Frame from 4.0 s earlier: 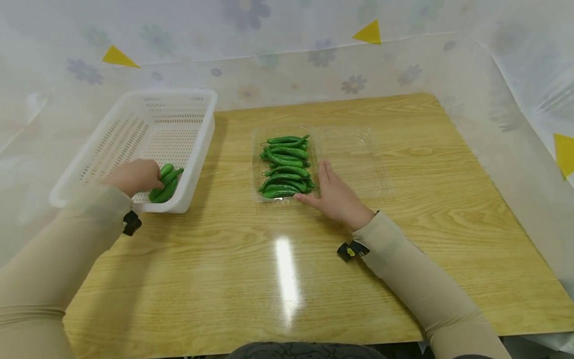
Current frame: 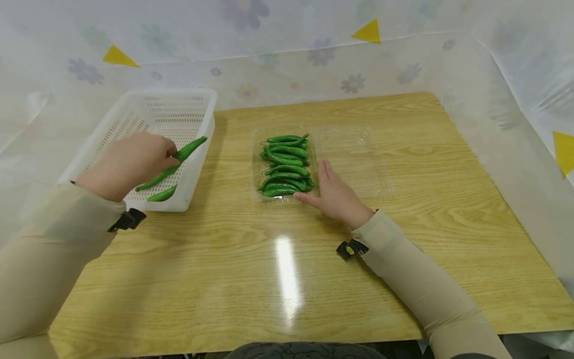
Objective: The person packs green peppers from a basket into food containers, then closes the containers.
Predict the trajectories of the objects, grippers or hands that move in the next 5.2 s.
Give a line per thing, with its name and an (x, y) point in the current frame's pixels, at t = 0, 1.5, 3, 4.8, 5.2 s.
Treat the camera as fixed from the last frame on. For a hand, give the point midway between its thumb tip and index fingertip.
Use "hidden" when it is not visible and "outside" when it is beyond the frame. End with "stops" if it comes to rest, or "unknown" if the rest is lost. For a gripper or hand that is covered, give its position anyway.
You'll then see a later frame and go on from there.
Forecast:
long green pepper: (183, 154) (284, 173) (292, 184) (285, 186) (285, 186)
left hand: (180, 166) (273, 181) (282, 185) (164, 157) (165, 157)

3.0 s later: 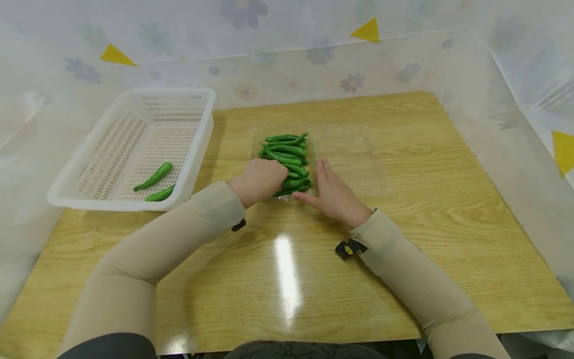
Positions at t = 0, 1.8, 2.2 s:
left hand: (281, 185) (162, 156) (163, 157)

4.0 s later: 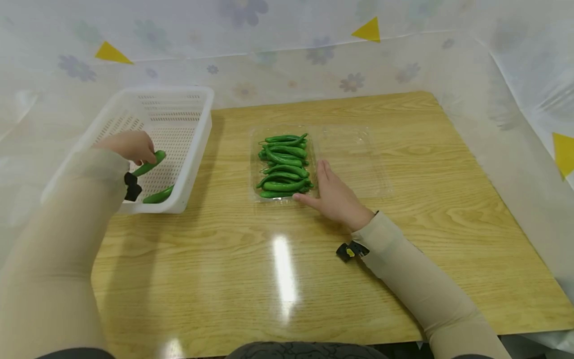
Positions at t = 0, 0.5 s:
plump tapered green pepper: (150, 164) (140, 143)
left hand: (157, 162) (150, 139)

